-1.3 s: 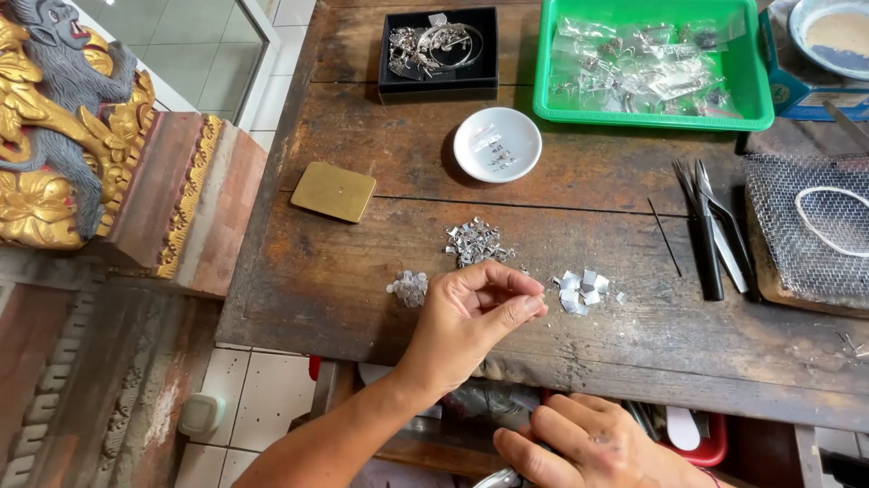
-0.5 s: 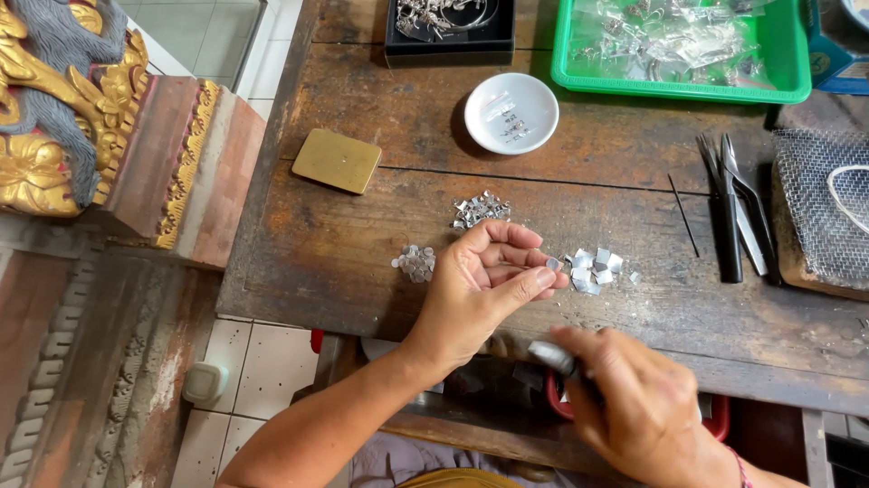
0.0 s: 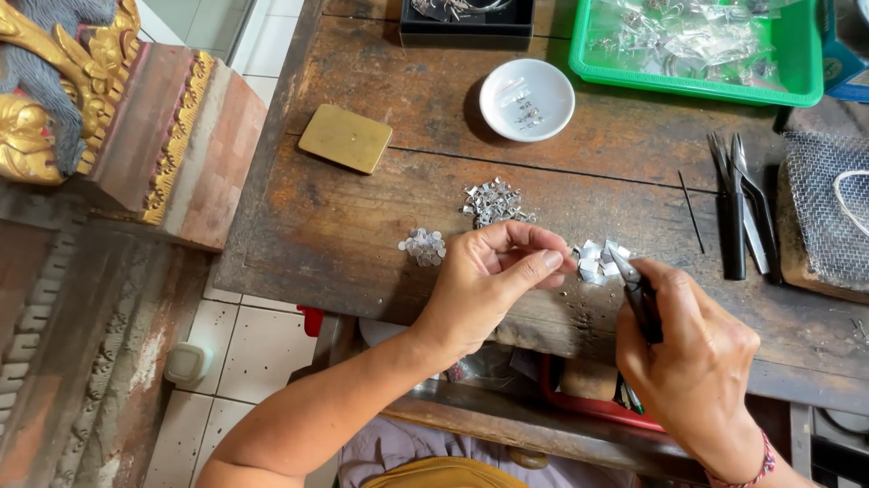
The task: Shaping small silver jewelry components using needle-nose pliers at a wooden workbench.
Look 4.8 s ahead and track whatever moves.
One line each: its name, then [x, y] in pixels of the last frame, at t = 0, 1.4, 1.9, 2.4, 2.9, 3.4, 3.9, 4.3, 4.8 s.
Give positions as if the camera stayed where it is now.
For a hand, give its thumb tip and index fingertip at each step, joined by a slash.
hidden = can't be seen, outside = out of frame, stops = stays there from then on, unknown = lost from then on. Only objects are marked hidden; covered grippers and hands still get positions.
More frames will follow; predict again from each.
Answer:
small black-handled metal snips: [639, 293] [609, 300] [604, 302] stops
left hand: [558, 256]/[562, 252] [564, 264]/[563, 251] [566, 274]/[563, 263] [571, 277]/[567, 268] [569, 272]/[559, 254] [564, 265]/[551, 243] [571, 275]/[558, 252] stops
right hand: [640, 302]/[638, 266] [611, 305]/[604, 264] [611, 312]/[598, 265] [611, 313]/[596, 272] [611, 307]/[601, 265] [614, 315]/[599, 264] [613, 313]/[599, 265] [613, 317]/[597, 270] [615, 320]/[596, 272]

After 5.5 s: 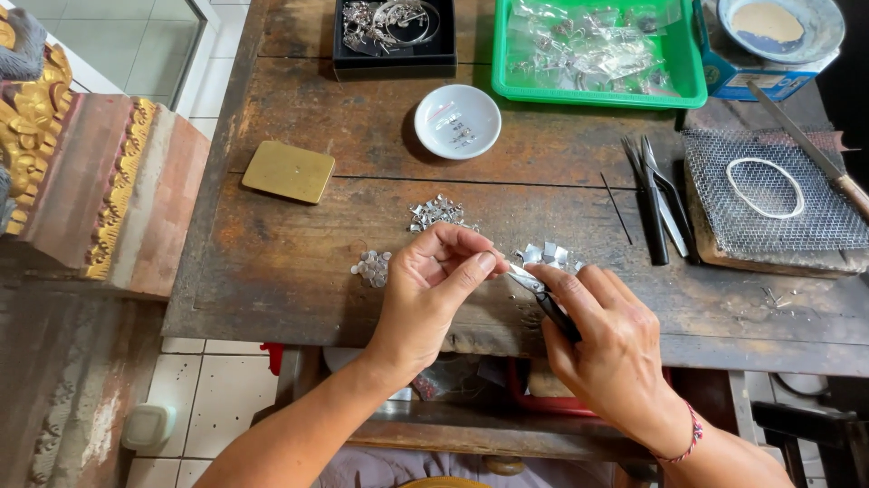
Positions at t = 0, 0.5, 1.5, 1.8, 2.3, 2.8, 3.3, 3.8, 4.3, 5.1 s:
left hand: [492, 259]/[488, 253] [491, 261]/[487, 260] [498, 265]/[490, 256] [496, 264]/[487, 248] [504, 275]/[488, 248] [508, 279]/[484, 254] stops

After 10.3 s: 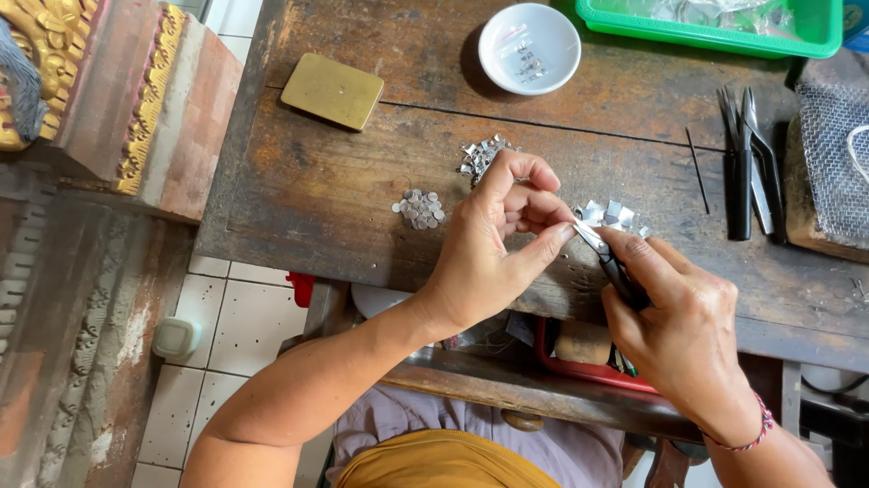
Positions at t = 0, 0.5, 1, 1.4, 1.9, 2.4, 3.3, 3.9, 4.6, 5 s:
small black-handled metal snips: [614, 267] [616, 269] [616, 269] [620, 267] [646, 240] [633, 242] [614, 260] stops
left hand: [572, 229]/[548, 196] [570, 231]/[550, 197] [569, 233]/[546, 199] [568, 236]/[549, 202] [573, 236]/[544, 200] [573, 229]/[579, 212] [569, 227]/[554, 189] stops
right hand: [622, 283]/[598, 230] [627, 290]/[598, 236] [623, 289]/[599, 238] [631, 291]/[604, 239] [645, 256]/[639, 210] [639, 257]/[622, 214] [622, 263]/[597, 217] [622, 265]/[596, 216] [621, 275]/[593, 223] [622, 280]/[594, 227]

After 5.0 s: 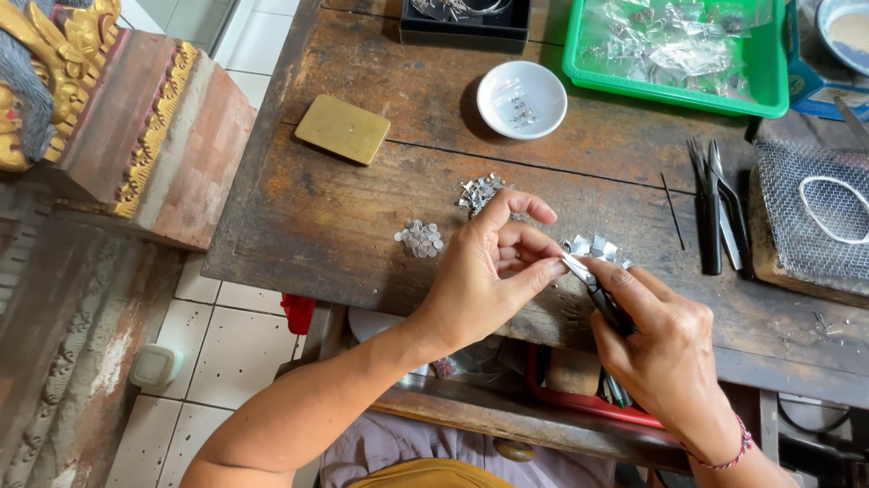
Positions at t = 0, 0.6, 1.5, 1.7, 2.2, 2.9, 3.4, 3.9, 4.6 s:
small black-handled metal snips: [600, 296] [601, 295] [602, 296] [602, 296] [602, 298] [605, 294] [617, 281] [611, 281] [620, 279]
small flat silver piece: [563, 259] [564, 259] [563, 259] [565, 259] [563, 260] [563, 256] [545, 237] stops
left hand: [565, 268]/[549, 229] [565, 265]/[540, 230] [564, 266]/[537, 230] [563, 264]/[535, 228] [560, 264]/[538, 232] [558, 263]/[561, 236] [540, 232]/[550, 226] [554, 253]/[554, 226] [554, 251]/[553, 235]
right hand: [608, 310]/[581, 259] [608, 307]/[583, 260] [609, 310]/[587, 261] [610, 312]/[587, 265] [611, 319]/[584, 267] [613, 319]/[591, 267] [614, 276]/[604, 224] [607, 285]/[604, 224] [608, 275]/[611, 226]

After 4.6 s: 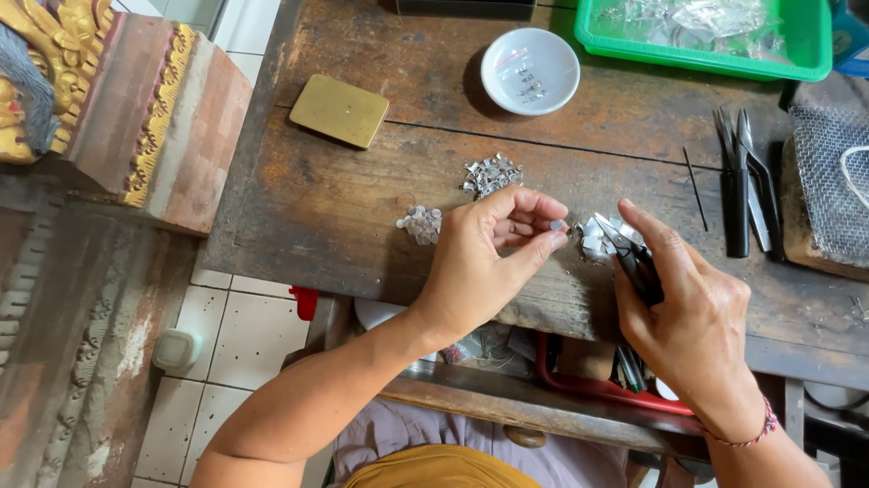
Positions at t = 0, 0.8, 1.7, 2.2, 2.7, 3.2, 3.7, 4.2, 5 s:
small black-handled metal snips: [635, 264] [627, 273] [624, 271] [615, 280] stops
small flat silver piece: [558, 225] [568, 225] [572, 223] [575, 239] stops
left hand: [563, 237]/[563, 219] [563, 231]/[563, 205] [568, 239]/[558, 211] [571, 240]/[558, 222] [576, 249]/[552, 233] [577, 256]/[550, 231] [574, 251]/[551, 231] [575, 253]/[548, 220] [574, 251]/[547, 216]
right hand: [623, 260]/[626, 208] [623, 260]/[617, 218] [620, 262]/[612, 220] [617, 276]/[602, 223] [620, 279]/[597, 226] [622, 294]/[595, 234] stops

